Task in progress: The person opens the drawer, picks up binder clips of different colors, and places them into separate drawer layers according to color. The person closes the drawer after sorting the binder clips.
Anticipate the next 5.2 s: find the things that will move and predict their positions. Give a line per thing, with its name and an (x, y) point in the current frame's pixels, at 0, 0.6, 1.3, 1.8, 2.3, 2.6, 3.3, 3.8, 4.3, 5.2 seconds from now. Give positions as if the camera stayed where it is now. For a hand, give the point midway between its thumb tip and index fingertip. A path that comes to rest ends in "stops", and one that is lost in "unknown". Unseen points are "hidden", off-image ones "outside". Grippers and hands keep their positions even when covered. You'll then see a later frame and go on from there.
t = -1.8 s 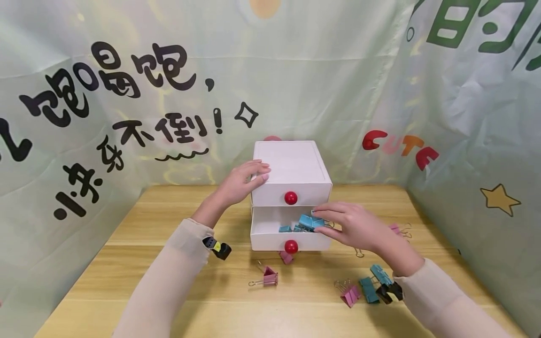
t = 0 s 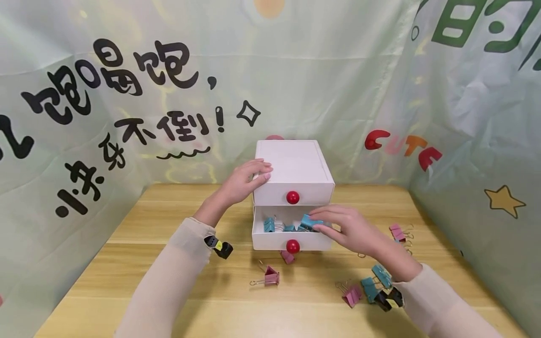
large blue binder clip: (370, 290) (370, 290) (370, 290) (370, 290) (370, 290) (377, 291) (375, 285) (376, 294) (375, 299) (354, 250)
right hand: (317, 227) (341, 238) (369, 260) (384, 276) (380, 273) (380, 274) (385, 273) (388, 282) (383, 285) (370, 242)

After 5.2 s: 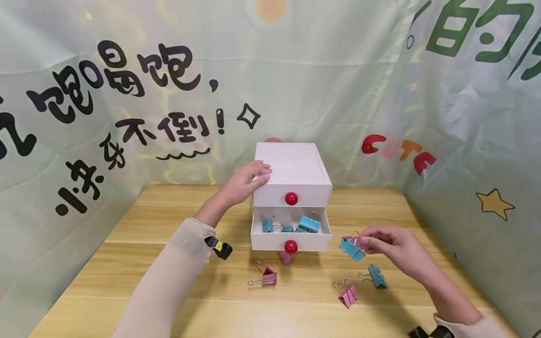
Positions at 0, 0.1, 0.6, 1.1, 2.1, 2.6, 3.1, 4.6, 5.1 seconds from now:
large blue binder clip: (352, 249) (347, 245) (324, 226) (306, 219) (273, 225) stops
right hand: (366, 242) (360, 237) (336, 217) (316, 208) (317, 212) (334, 221) (354, 235) (378, 278) (374, 275)

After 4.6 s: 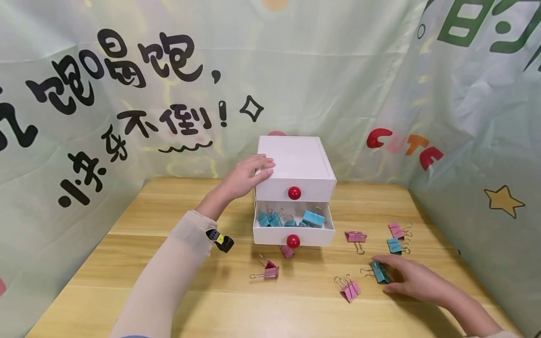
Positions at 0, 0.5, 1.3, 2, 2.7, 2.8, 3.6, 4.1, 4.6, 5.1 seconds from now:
large blue binder clip: (380, 272) (377, 271) (363, 248) (355, 241) (327, 219) (321, 218) (290, 217) (295, 216) stops
right hand: (382, 275) (377, 272) (362, 251) (352, 241) (327, 223) (322, 221) (302, 222) (315, 222) (338, 219) (366, 219)

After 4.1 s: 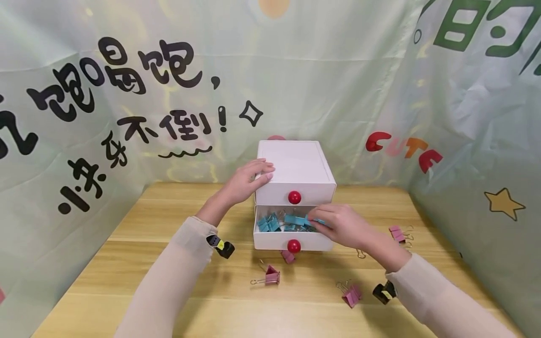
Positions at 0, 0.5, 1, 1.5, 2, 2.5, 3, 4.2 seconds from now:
small blue binder clip: (396, 249) (396, 249) (396, 249) (396, 249) (396, 249) (396, 249) (396, 250) (380, 239)
right hand: (315, 226) (338, 223) (366, 223) (385, 234) (396, 242) (399, 248) (398, 254) (383, 240)

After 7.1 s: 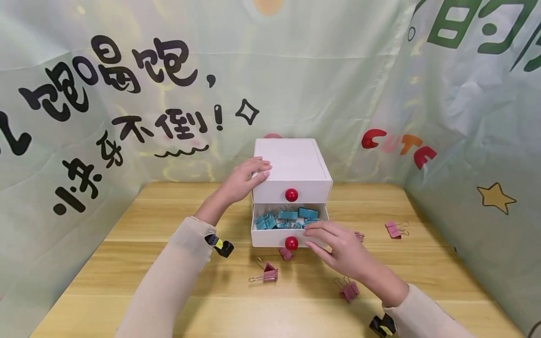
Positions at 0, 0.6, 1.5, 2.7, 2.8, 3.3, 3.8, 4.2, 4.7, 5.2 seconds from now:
white drawer with red knob: (292, 230) (292, 230) (292, 228) (290, 216) stops
right hand: (310, 241) (298, 254) (295, 246) (290, 224) (290, 223) (291, 221) (291, 220) (292, 222) (300, 233) (291, 236)

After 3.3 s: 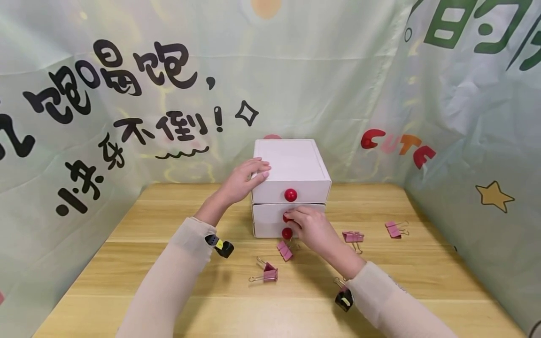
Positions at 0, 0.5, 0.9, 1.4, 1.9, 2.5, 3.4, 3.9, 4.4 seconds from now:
right hand: (290, 221) (290, 220) (291, 221) (299, 232) (291, 236) (289, 237) (292, 238) (291, 243) (292, 260)

